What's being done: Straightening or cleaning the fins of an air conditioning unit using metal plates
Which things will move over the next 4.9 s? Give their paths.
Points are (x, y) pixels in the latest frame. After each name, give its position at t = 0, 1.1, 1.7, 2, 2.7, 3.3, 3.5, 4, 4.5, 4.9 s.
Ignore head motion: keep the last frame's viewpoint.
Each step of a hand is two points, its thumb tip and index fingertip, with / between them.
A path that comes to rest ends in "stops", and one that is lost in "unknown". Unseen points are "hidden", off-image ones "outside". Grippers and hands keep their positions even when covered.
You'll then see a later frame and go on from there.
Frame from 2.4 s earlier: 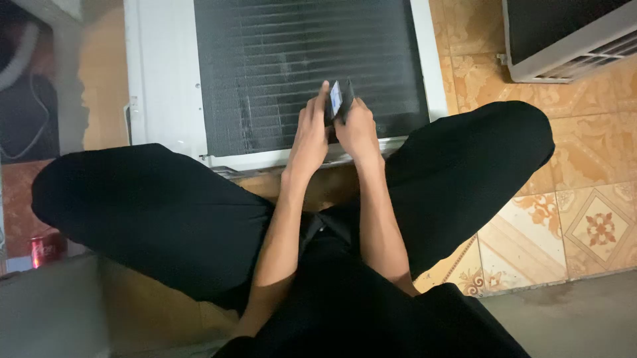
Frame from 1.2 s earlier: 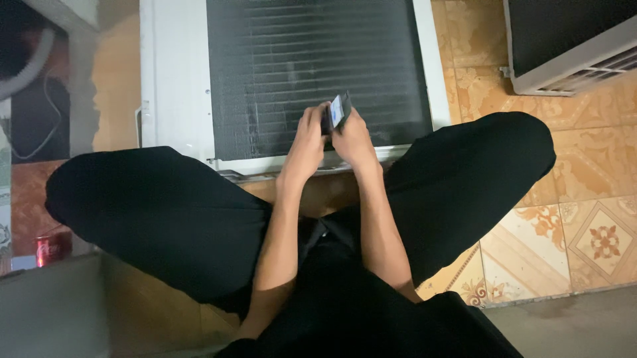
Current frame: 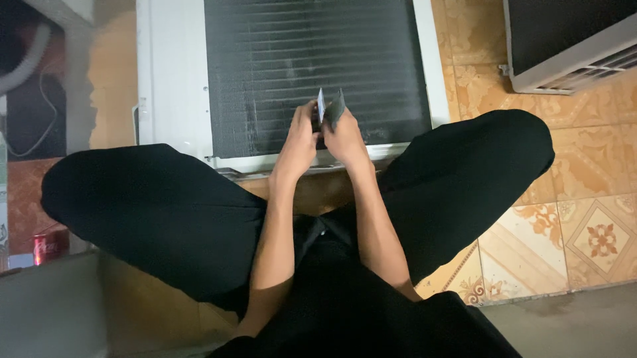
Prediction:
metal plate with a white label: (320, 105) (315, 111) (310, 112) (310, 110) (315, 110) (314, 111) (309, 109) (297, 111) (284, 107) (285, 110)
plain dark grey metal plate: (335, 108) (331, 110) (327, 108) (327, 109) (339, 104) (322, 110) stops
left hand: (319, 131)/(319, 102) (312, 134)/(310, 103) (312, 135)/(312, 100) (310, 135)/(311, 102) (323, 129)/(316, 92) (309, 131)/(309, 99) (312, 121)/(310, 100) (297, 128)/(295, 107) (288, 127)/(290, 109) (290, 129)/(289, 112)
right hand: (323, 121)/(325, 108) (321, 118)/(322, 103) (316, 118)/(314, 111) (312, 123)/(314, 113) (323, 107)/(321, 105) (315, 123)/(311, 107) (316, 120)/(310, 110) (308, 116)/(304, 111) (303, 116)/(301, 111) (303, 113)/(300, 107)

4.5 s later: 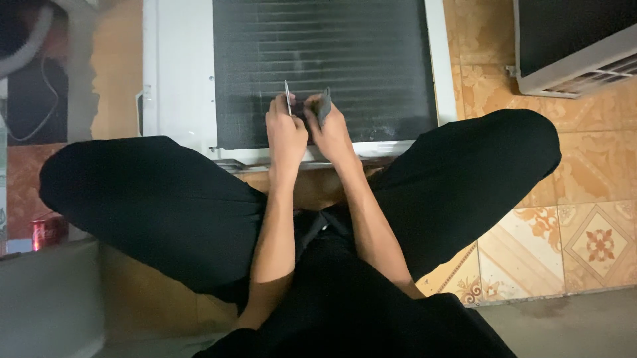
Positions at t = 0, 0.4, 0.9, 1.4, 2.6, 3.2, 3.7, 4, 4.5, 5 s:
left hand: (291, 119)/(294, 101) (293, 121)/(293, 105) (287, 117)/(287, 100) (285, 114)/(284, 97) (262, 124)/(251, 125) (264, 144)/(255, 146) (231, 186)/(224, 188) (228, 193)/(222, 197) (229, 199)/(225, 203) (268, 126)/(264, 132)
right hand: (307, 109)/(305, 103) (307, 106)/(304, 99) (300, 112)/(299, 102) (297, 114)/(297, 105) (315, 116)/(304, 119) (319, 138)/(310, 140) (351, 181)/(343, 183) (356, 191)/(348, 192) (357, 195)/(350, 195) (307, 124)/(300, 126)

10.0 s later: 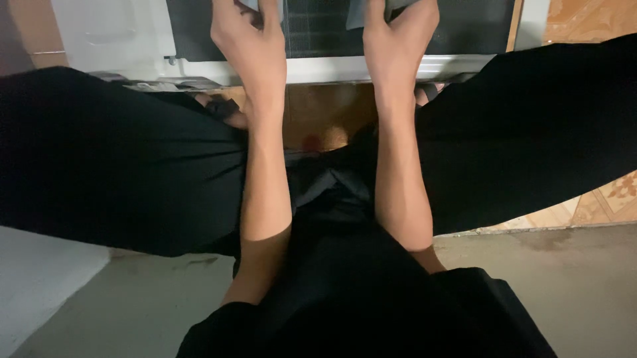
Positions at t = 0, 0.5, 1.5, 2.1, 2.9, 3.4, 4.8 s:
metal plate with a white label: (252, 4) (261, 5) hidden outside outside outside outside
plain dark grey metal plate: (378, 8) (375, 10) (369, 12) (364, 3) outside outside outside
right hand: outside/(387, 16) outside/(379, 12) outside/(372, 15) (350, 6)/outside (345, 4)/outside (342, 12)/outside (333, 14)/outside

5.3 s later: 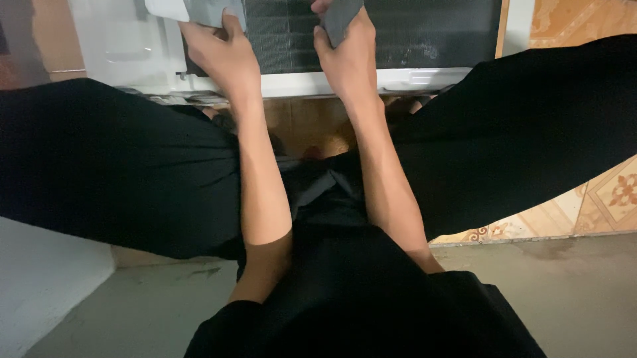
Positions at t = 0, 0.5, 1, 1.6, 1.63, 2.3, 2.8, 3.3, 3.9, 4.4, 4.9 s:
metal plate with a white label: (197, 10) (198, 11) (194, 11) (200, 11) (200, 11) (209, 12) (209, 11) (219, 10) (217, 10) (261, 22) (276, 8)
left hand: (224, 15)/(203, 9) (224, 12)/(215, 22) (222, 13)/(213, 25) (224, 12)/(211, 13) (224, 12)/(210, 10) (229, 10)/(214, 1) (226, 9)/(214, 9) (234, 7)/outside (231, 10)/(219, 5) (276, 14)/outside (294, 9)/outside
right hand: (319, 31)/(320, 6) (318, 31)/(319, 7) (318, 32)/(319, 6) (317, 32)/(318, 8) (317, 32)/(317, 8) (316, 30)/(318, 8) (315, 32)/(318, 8) (316, 31)/(320, 8) (326, 26)/(327, 5) (325, 22)/(323, 10) (320, 18)/(321, 5)

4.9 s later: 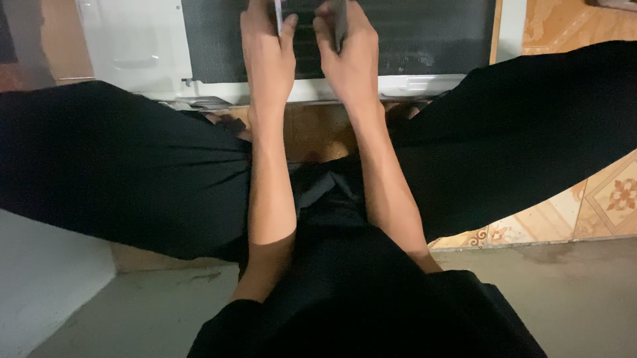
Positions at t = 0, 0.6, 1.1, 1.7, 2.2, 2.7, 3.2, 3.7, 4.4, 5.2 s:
metal plate with a white label: (278, 16) (271, 10) (281, 2) outside (311, 1) (304, 0) outside (333, 2) (346, 5) (354, 8)
plain dark grey metal plate: (340, 22) (347, 16) (364, 10) (368, 12) (352, 17) (352, 19) (365, 11) (363, 14) (369, 17) (384, 11)
left hand: (294, 17)/outside (290, 34)/outside (305, 32)/outside (327, 39)/outside (320, 46)/outside (318, 46)/outside (315, 44)/outside (326, 47)/outside (337, 52)/outside (344, 52)/outside
right hand: (321, 25)/(321, 13) (326, 20)/(327, 13) (337, 14)/(332, 9) (338, 17)/(334, 14) (336, 29)/(332, 20) (330, 29)/(329, 21) (339, 19)/(338, 14) (348, 29)/(345, 18) (359, 32)/(357, 11) (369, 19)/(365, 9)

